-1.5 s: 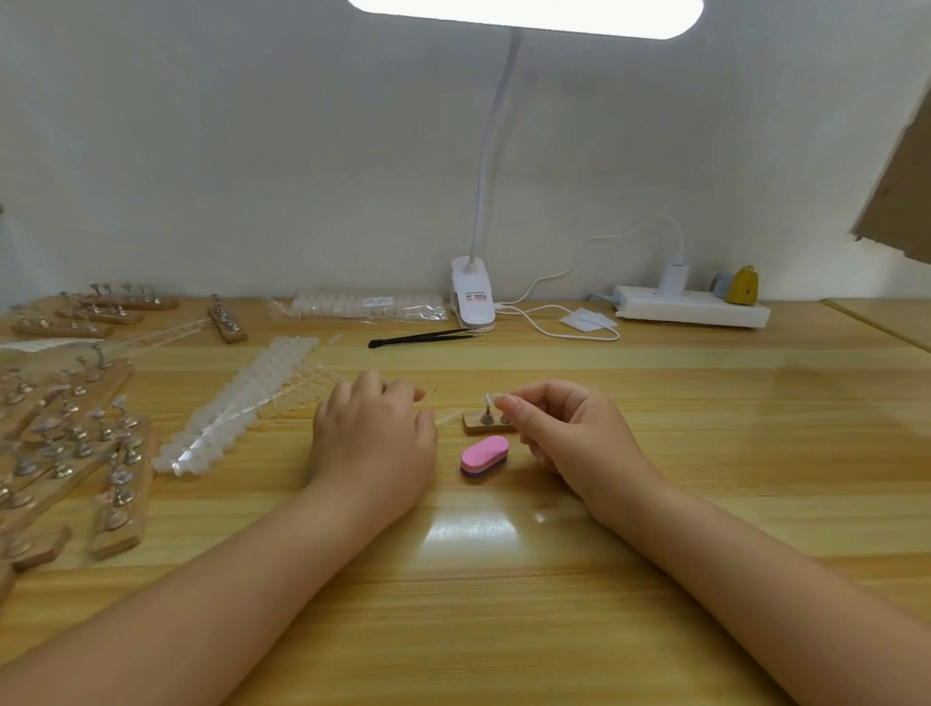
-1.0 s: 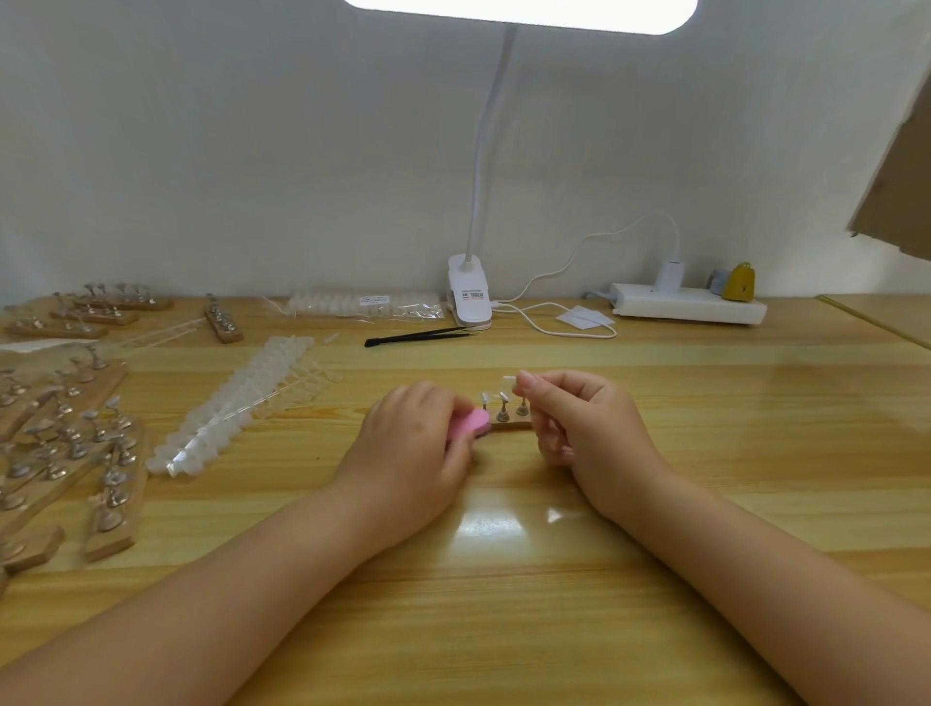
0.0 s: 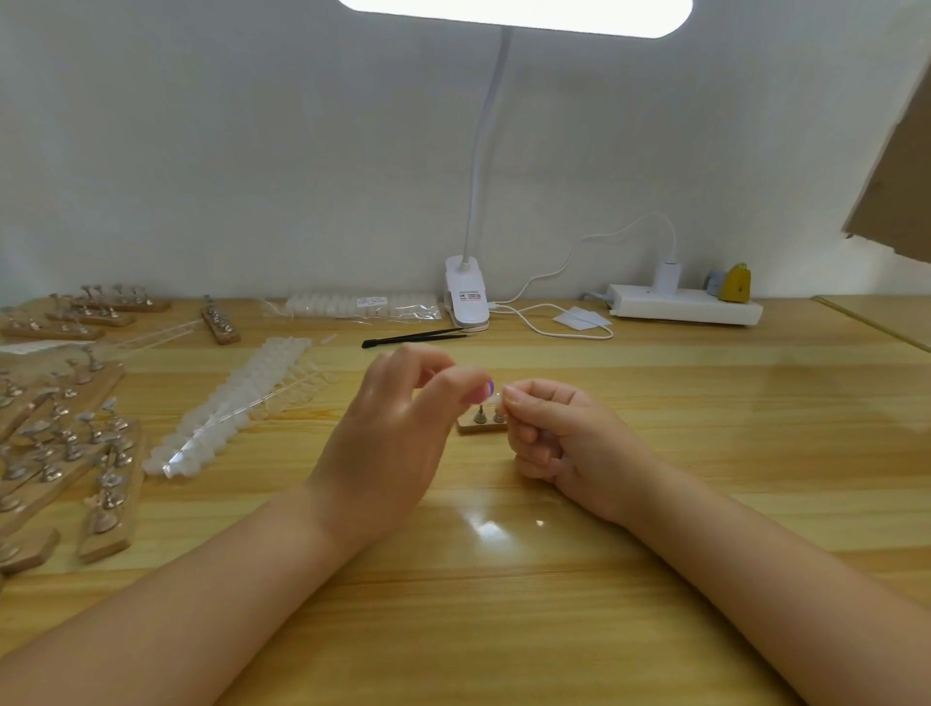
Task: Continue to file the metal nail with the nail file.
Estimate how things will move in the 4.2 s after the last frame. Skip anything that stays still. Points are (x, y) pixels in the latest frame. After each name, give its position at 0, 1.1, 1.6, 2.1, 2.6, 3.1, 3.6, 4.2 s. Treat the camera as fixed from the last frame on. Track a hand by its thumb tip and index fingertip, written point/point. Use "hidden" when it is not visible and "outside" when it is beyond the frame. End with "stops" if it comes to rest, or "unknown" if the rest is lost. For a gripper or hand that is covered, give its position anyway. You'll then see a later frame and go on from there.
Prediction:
pink and purple nail buffer block: (479, 390) (485, 391) (469, 399) (481, 388) (504, 416) (510, 413) (494, 426) (498, 419)
left hand: (464, 401)/(486, 369) (472, 398)/(490, 365) (463, 408)/(479, 370) (465, 396)/(495, 382) (491, 410)/(530, 409) (471, 396)/(511, 399) (486, 431)/(490, 400) (488, 417)/(498, 396)

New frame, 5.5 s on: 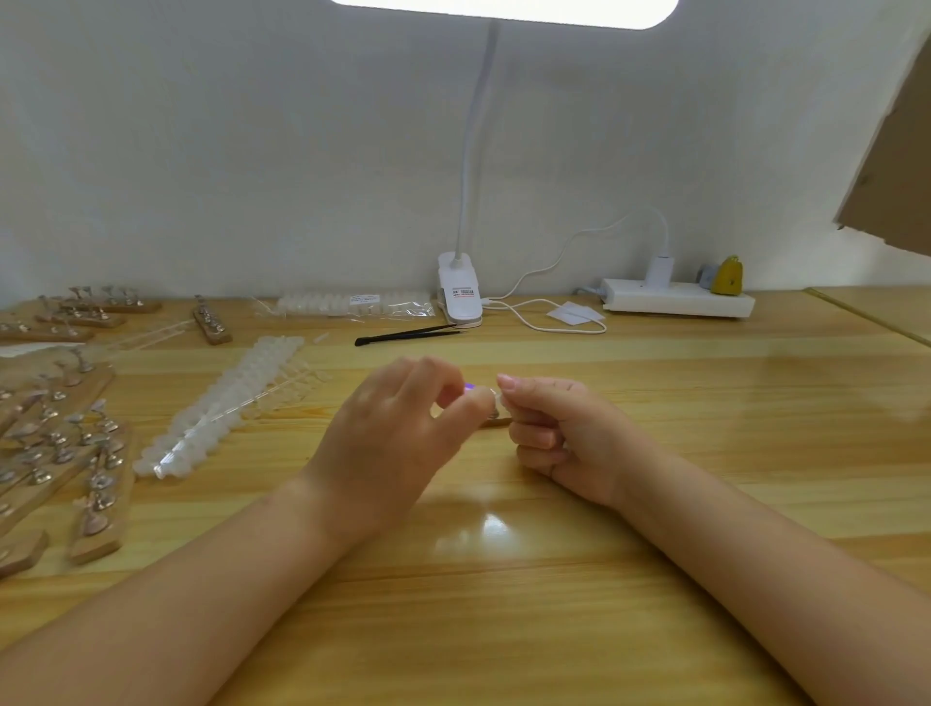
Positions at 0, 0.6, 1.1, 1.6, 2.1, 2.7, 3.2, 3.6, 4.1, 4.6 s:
pink and purple nail buffer block: (468, 390) (521, 422) (480, 396) (496, 402) (511, 415) (494, 397) (512, 413) (486, 398) (482, 405) (526, 423)
left hand: (449, 411)/(482, 392) (495, 418)/(519, 419) (463, 410)/(492, 394) (471, 408)/(499, 397) (486, 421)/(514, 420) (477, 408)/(507, 397) (491, 421)/(511, 408) (470, 419)/(500, 405) (466, 406)/(481, 388) (497, 426)/(524, 415)
right hand: (497, 381)/(515, 406) (490, 394)/(498, 416) (487, 400)/(503, 415) (490, 395)/(498, 412) (489, 398)/(499, 417) (490, 395)/(499, 414) (491, 388)/(492, 413) (493, 387)/(501, 413) (494, 387)/(508, 413) (486, 396)/(496, 424)

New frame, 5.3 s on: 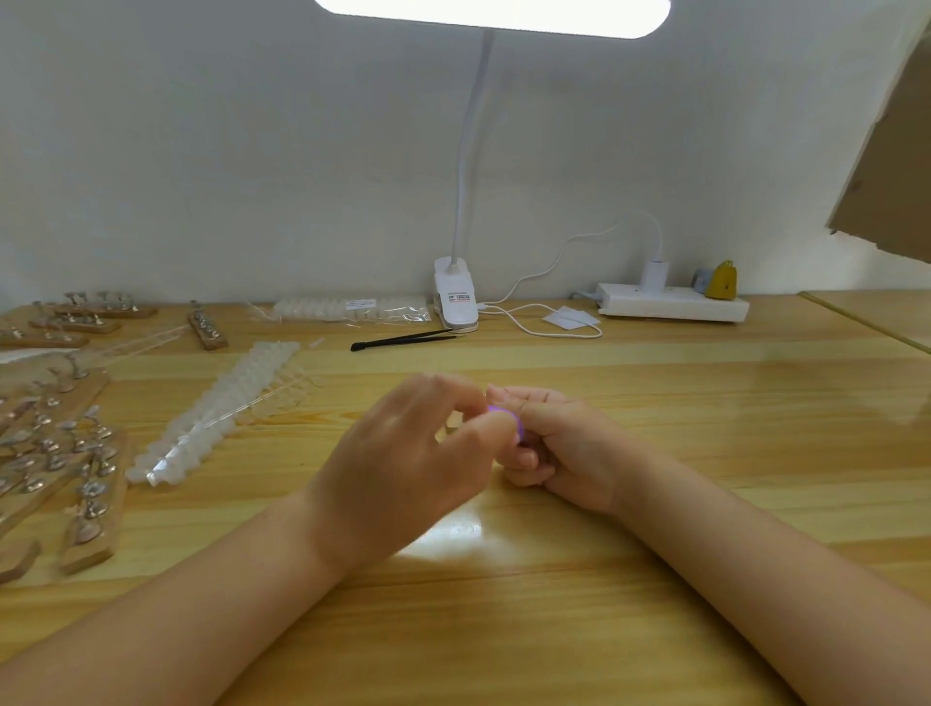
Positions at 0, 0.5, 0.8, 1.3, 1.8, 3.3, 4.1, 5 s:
pink and purple nail buffer block: (503, 418) (489, 410) (508, 415) (448, 385) (498, 407) (505, 415) (509, 434) (480, 415)
left hand: (482, 422)/(502, 413) (469, 415)/(500, 415) (492, 418)/(520, 414) (430, 403)/(461, 388) (474, 414)/(489, 397) (479, 422)/(498, 411) (480, 436)/(512, 437) (454, 415)/(479, 401)
right hand: (484, 395)/(488, 424) (483, 386)/(489, 413) (482, 392)/(486, 417) (486, 387)/(505, 411) (488, 392)/(499, 420) (479, 399)/(494, 430) (478, 391)/(482, 428) (477, 397)/(494, 424)

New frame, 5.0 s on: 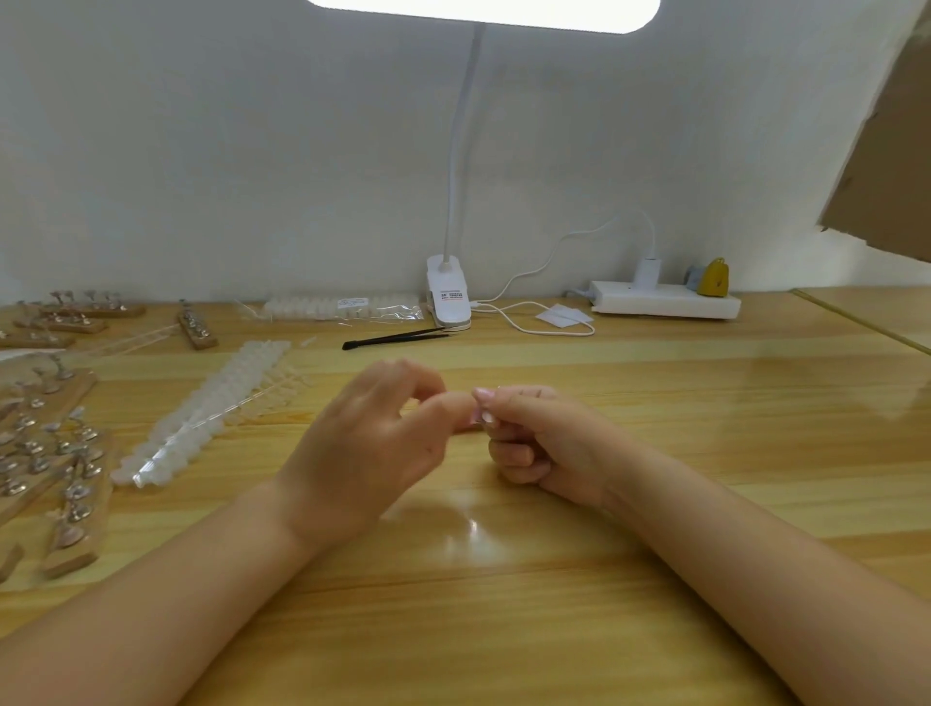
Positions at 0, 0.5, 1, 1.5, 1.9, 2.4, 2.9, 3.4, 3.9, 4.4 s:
pink and purple nail buffer block: (471, 413) (496, 423) (508, 435) (458, 412) (455, 411) (484, 419) (470, 421) (444, 394) (417, 434) (417, 434)
left hand: (445, 413)/(470, 399) (473, 419)/(492, 408) (482, 429)/(506, 414) (445, 408)/(458, 393) (441, 407)/(455, 397) (471, 427)/(499, 420) (460, 417)/(470, 399) (423, 402)/(442, 381) (469, 408)/(454, 393) (457, 397)/(470, 397)
right hand: (469, 395)/(485, 422) (473, 391)/(478, 425) (466, 397)/(474, 427) (473, 392)/(482, 424) (468, 396)/(477, 427) (467, 396)/(468, 426) (472, 396)/(486, 431) (470, 391)/(486, 428) (479, 380)/(481, 409) (467, 405)/(452, 418)

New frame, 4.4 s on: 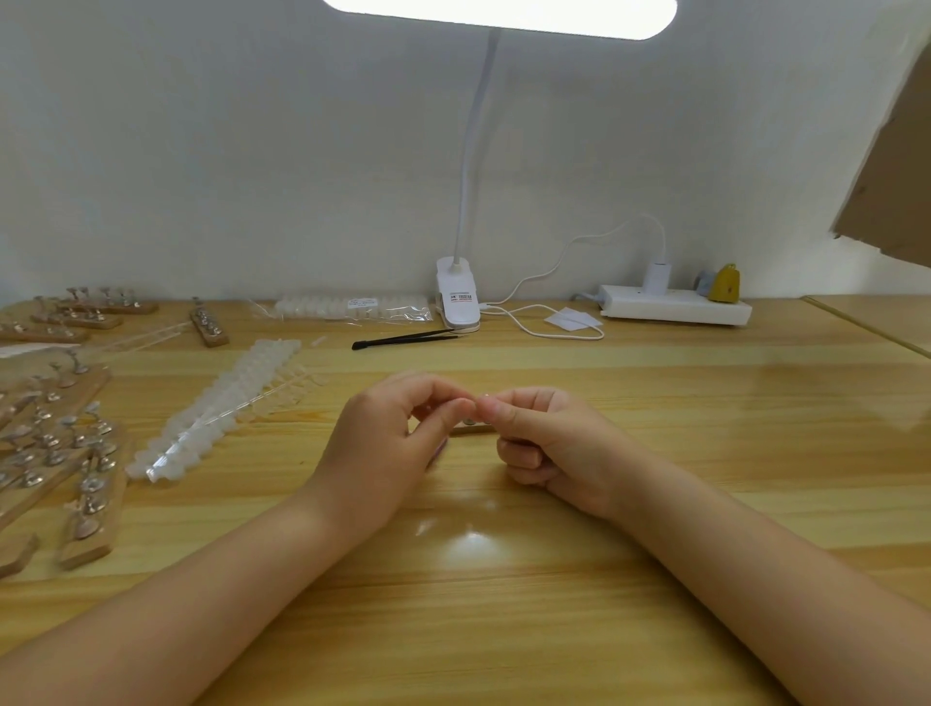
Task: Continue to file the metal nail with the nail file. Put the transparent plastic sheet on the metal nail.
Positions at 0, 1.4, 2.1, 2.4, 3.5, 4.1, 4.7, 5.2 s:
clear plastic nail tip: (477, 403) hidden (452, 397) (466, 402) (477, 405) (474, 399) (494, 391) (514, 394)
small metal nail holder peg: hidden (509, 403) (519, 390) (485, 401) (481, 411) (478, 408) (496, 397) (516, 401)
left hand: (467, 399)/(480, 399) (453, 405)/(452, 392) (449, 407)/(450, 384) (468, 409)/(462, 396) (472, 420)/(481, 403) (480, 402)/(462, 447) (447, 384)/(455, 428) (438, 376)/(444, 406)
right hand: (478, 407)/(462, 420) (504, 401)/(512, 407) (511, 400)/(512, 400) (486, 415)/(489, 415) (481, 423)/(482, 421) (482, 414)/(486, 414) (489, 399)/(494, 404) (510, 400)/(514, 401)

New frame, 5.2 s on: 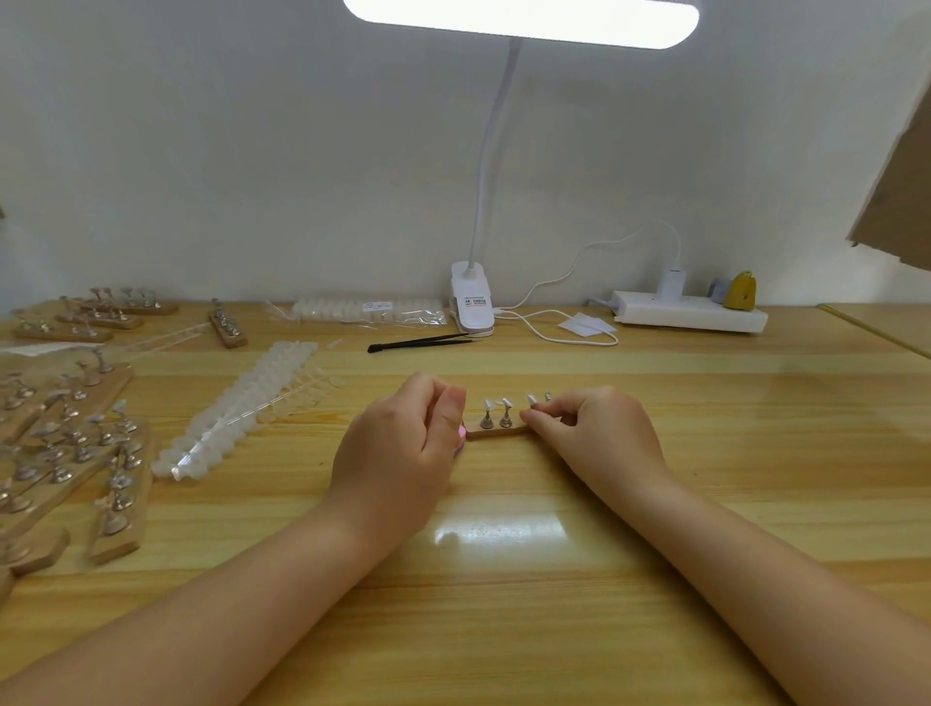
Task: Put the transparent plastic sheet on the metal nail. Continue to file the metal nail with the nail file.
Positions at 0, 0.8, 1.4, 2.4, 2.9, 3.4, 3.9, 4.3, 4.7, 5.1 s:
pink and purple nail buffer block: (460, 434) (460, 434) (460, 434) (460, 434) (460, 434) (460, 434) (460, 434) (460, 434) (460, 434) (476, 453)
clear plastic nail tip sprue strip: hidden hidden hidden (473, 416) (485, 407) (486, 387) (473, 382) (445, 387) hidden hidden
clear plastic nail tip: hidden hidden hidden hidden hidden (488, 411) (487, 409) (499, 408) (498, 402) (502, 395)
left hand: (458, 380)/(463, 410) (434, 422)/(398, 428) (432, 408)/(404, 428) (454, 412)/(466, 414) (489, 409)/(487, 421) (477, 417)/(477, 427) (469, 413)/(466, 427) (453, 402)/(448, 428) (401, 395)/(386, 395) (484, 446)/(494, 422)
right hand: (526, 405)/(530, 406) (525, 419)/(522, 427) (517, 425)/(515, 429) (495, 409)/(501, 387) (494, 410)/(496, 418) (484, 423)/(489, 420) (484, 419)/(483, 416) (497, 413)/(495, 433) (499, 403)/(506, 422) (509, 393)/(497, 407)

